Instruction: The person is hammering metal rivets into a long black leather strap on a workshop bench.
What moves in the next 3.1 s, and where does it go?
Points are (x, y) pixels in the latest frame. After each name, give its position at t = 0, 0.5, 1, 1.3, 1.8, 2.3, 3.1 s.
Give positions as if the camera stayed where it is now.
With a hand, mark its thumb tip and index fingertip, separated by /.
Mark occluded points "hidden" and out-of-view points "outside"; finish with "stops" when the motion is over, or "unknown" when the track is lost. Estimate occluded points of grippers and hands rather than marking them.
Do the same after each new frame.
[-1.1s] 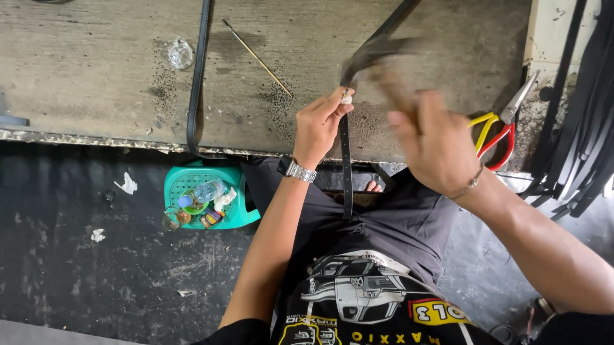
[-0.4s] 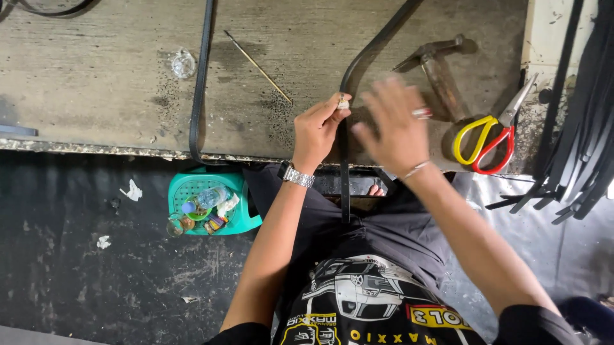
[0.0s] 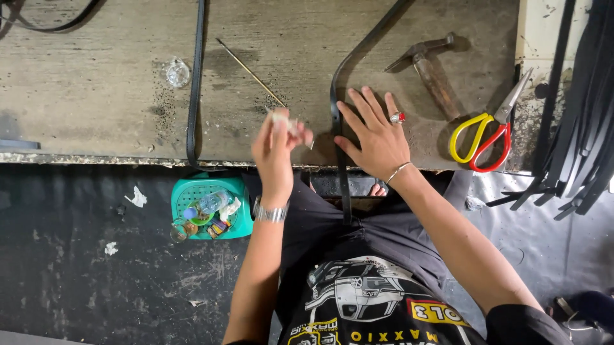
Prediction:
long black leather strap: (335, 110) (329, 112) (311, 106) (327, 109) (394, 86) (421, 62) (452, 48)
metal punch wrapped in white tape: (288, 125) (309, 183) (266, 178) (300, 189) (322, 159) (333, 143) (355, 108)
left hand: (281, 121)/(293, 115) (335, 185)/(321, 189) (289, 176)/(278, 183) (321, 195)/(310, 199) (349, 157)/(340, 162) (353, 99)/(370, 106) (375, 189)/(386, 152)
right hand: (335, 137)/(339, 104) (355, 127)/(350, 97) (307, 219)/(298, 208) (338, 161)/(319, 146) (394, 119)/(378, 84) (412, 99)/(397, 67) (452, 94)/(431, 61)

